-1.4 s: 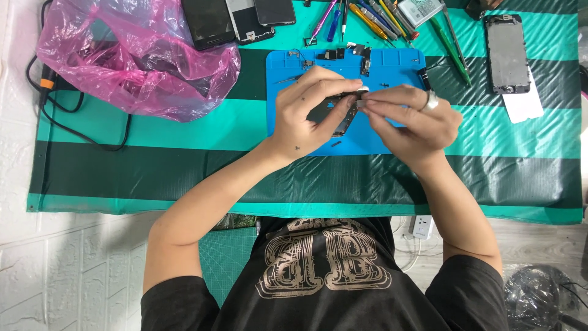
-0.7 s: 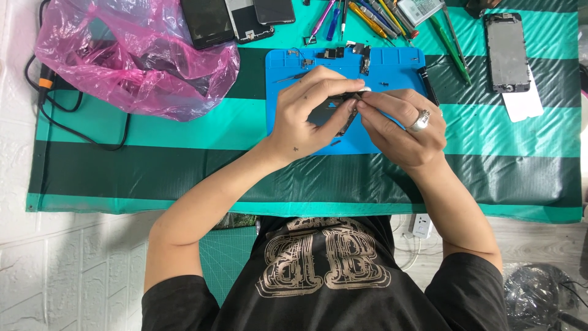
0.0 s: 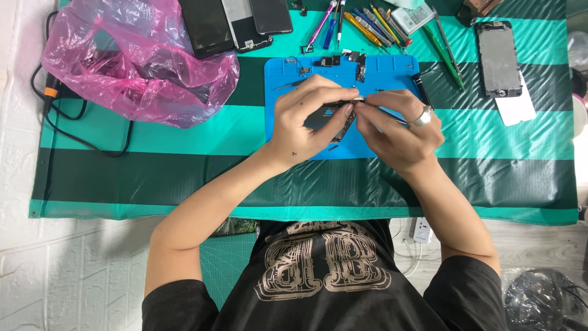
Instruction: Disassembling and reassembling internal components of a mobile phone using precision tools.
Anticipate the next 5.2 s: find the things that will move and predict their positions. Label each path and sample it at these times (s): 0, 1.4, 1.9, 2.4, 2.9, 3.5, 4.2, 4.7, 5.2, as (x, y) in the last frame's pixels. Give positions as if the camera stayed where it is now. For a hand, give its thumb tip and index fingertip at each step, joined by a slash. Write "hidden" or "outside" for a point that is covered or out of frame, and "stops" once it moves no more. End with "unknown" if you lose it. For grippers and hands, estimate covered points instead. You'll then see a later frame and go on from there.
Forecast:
silver phone rear housing: (329, 118) (334, 122) (335, 123) (338, 123) (342, 129) (334, 124) (328, 121) (320, 118) (291, 122)
black precision screwdriver: (422, 92) (422, 92) (422, 92) (422, 92) (422, 92) (422, 92) (422, 92) (424, 101) (426, 107)
left hand: (351, 100)/(363, 88) (354, 106)/(362, 100) (356, 110)/(362, 102) (351, 107)/(362, 103) (354, 113)/(364, 110) (349, 108)/(362, 101) (343, 100)/(346, 96) (334, 87)/(331, 80) (314, 83)/(310, 72)
right hand: (362, 100)/(358, 107) (354, 107)/(369, 100) (355, 108)/(369, 104) (355, 106)/(367, 107) (357, 108)/(369, 119) (359, 110)/(371, 103) (353, 110)/(361, 94) (382, 88)/(381, 89) (420, 90)/(423, 83)

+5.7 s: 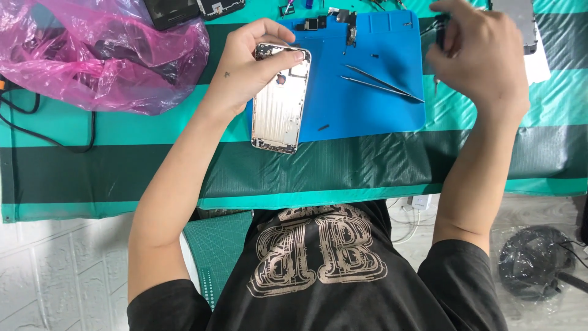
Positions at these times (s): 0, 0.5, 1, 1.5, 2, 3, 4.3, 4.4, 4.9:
silver phone rear housing: (280, 98) (281, 96) (284, 96) (283, 103) (283, 112) (280, 113) (289, 95) (291, 95) (294, 97)
black precision screwdriver: (441, 39) outside outside outside (406, 30) (419, 42) (425, 30) (425, 31) (414, 39)
left hand: (302, 55)/(292, 44) (301, 49)/(294, 40) (288, 29)/(296, 33) (301, 59)/(299, 44) (290, 65)/(296, 51) (271, 63)/(284, 46) (281, 43)/(276, 23) (282, 43)/(277, 22) (285, 50)/(286, 27)
right hand: (442, 46)/(433, 11) (470, 1)/outside (459, 4)/outside outside (384, 25)/(383, 23) (399, 44)/(407, 35) (417, 29)/(408, 21) (417, 30)/(407, 21) (407, 37)/(395, 29)

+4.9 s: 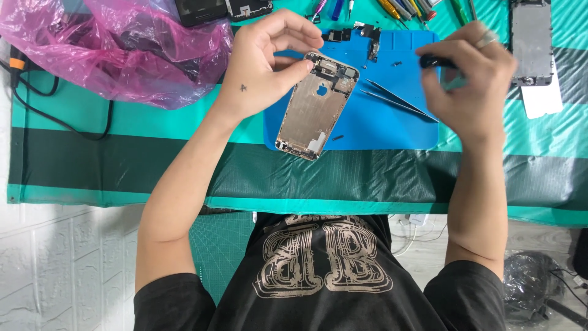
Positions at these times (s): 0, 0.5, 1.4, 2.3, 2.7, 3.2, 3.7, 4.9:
silver phone rear housing: (316, 107) (320, 122) (308, 130) (308, 130) (308, 130) (308, 130) (308, 130) (310, 123)
black precision screwdriver: (438, 63) (388, 107) (358, 102) (430, 35) (407, 56) (401, 60) (407, 57) (510, 22)
black charging port flex cable: (372, 39) (372, 39) (372, 39) (372, 39) (372, 39) (372, 39) (370, 37) (445, 19)
left hand: (312, 60)/(317, 39) (330, 73)/(336, 56) outside/(241, 1) (265, 10)/(273, 7) (271, 11)/(281, 15) (278, 9)/(288, 18) (279, 8)/(290, 15) (315, 65)/(309, 71)
right hand: (430, 59)/(419, 50) (351, 97)/(358, 87) (343, 97)/(342, 96) (411, 19)/(408, 18) (394, 33)/(386, 30) (407, 51)/(378, 23) (409, 47)/(377, 28) (463, 9)/(464, 5)

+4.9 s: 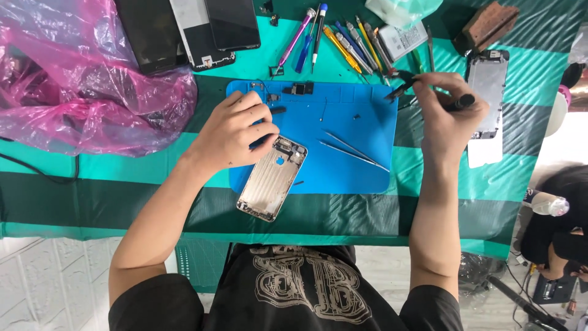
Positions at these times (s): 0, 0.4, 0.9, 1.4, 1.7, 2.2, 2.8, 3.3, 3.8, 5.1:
silver phone rear housing: (272, 178) (275, 173) (277, 165) stops
black precision screwdriver: (456, 104) (463, 106) (475, 107) (459, 114) (440, 116) (422, 113) (417, 114) (416, 116) (415, 116) (412, 118)
black charging port flex cable: (402, 84) (402, 90) (412, 89) (400, 103) (384, 113) (381, 124) (379, 127) (379, 126) (380, 125) (367, 130)
left hand: (276, 126)/(270, 133) (274, 123)/(267, 129) (276, 118)/(271, 122) (275, 120)/(273, 119) (276, 121)/(274, 120) (271, 117)/(271, 117) (270, 117)/(270, 117) (270, 116)/(271, 119) (278, 124)/(278, 121) (265, 109)/(259, 111)
right hand: (418, 80)/(418, 79) (421, 84)/(430, 76) (432, 83)/(435, 81) (415, 96)/(419, 95) (395, 106)/(399, 108) (394, 114)/(393, 111) (390, 114)/(390, 112) (394, 120)/(392, 116) (394, 122)/(393, 115) (380, 122)/(388, 116)

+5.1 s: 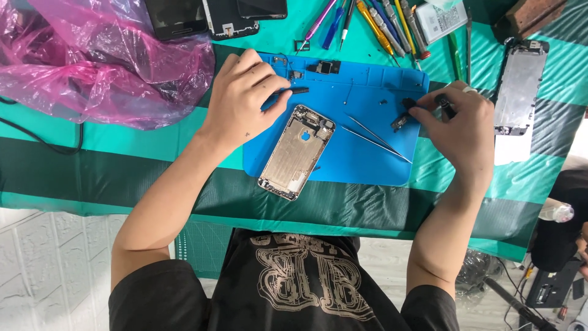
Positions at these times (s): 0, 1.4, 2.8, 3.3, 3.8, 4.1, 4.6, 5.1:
black precision screwdriver: (446, 107) (363, 74) (356, 82) (427, 112) (395, 139) (401, 137) (420, 135) (466, 131)
metal tweezers: (376, 139) (376, 139) (376, 139) (376, 139) (370, 130) (378, 127) (397, 126) (444, 122)
left hand: (291, 86)/(284, 87) (259, 62)/(265, 66) (275, 75)/(280, 76) (283, 80)/(281, 85) (280, 88)/(271, 89) (277, 89)/(267, 88) (270, 91)/(261, 94) (268, 88)/(273, 93)
right hand: (410, 109)/(420, 103) (343, 78)/(345, 58) (341, 72)/(337, 71) (397, 101)/(401, 94) (373, 139)/(383, 129) (381, 130)/(384, 131) (398, 134)/(405, 127) (446, 133)/(445, 107)

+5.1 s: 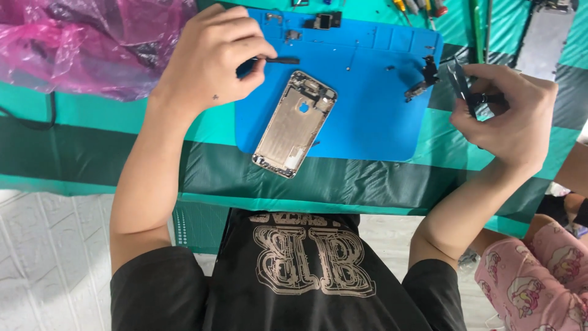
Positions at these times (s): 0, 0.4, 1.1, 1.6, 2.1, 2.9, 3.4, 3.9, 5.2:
silver phone rear housing: (295, 124) (295, 124) (295, 124) (295, 124) (295, 124) (295, 124) (296, 125) (296, 125) (306, 119)
black precision screwdriver: (487, 98) (408, 119) (458, 75) (514, 74) (516, 80) (473, 83) (479, 78) stops
black charging port flex cable: (424, 79) (424, 79) (434, 79) (477, 75) (461, 77) (422, 92) stops
metal tweezers: (462, 88) (385, 112) (385, 124) stops
left hand: (265, 48)/(270, 54) (274, 37)/(280, 43) (273, 40)/(282, 46) (273, 39)/(281, 45) (271, 40)/(280, 46) (303, 77)/(297, 64) (300, 70)/(297, 70) (286, 79)/(300, 73) (262, 38)/(251, 43)
right hand: (463, 101)/(465, 70) (388, 123)/(385, 96) (432, 68)/(441, 62) (487, 59)/(488, 45) (476, 69)/(490, 58) (444, 83)/(444, 69) (443, 72)/(451, 62) (443, 71)/(449, 61) (447, 71)/(453, 63)

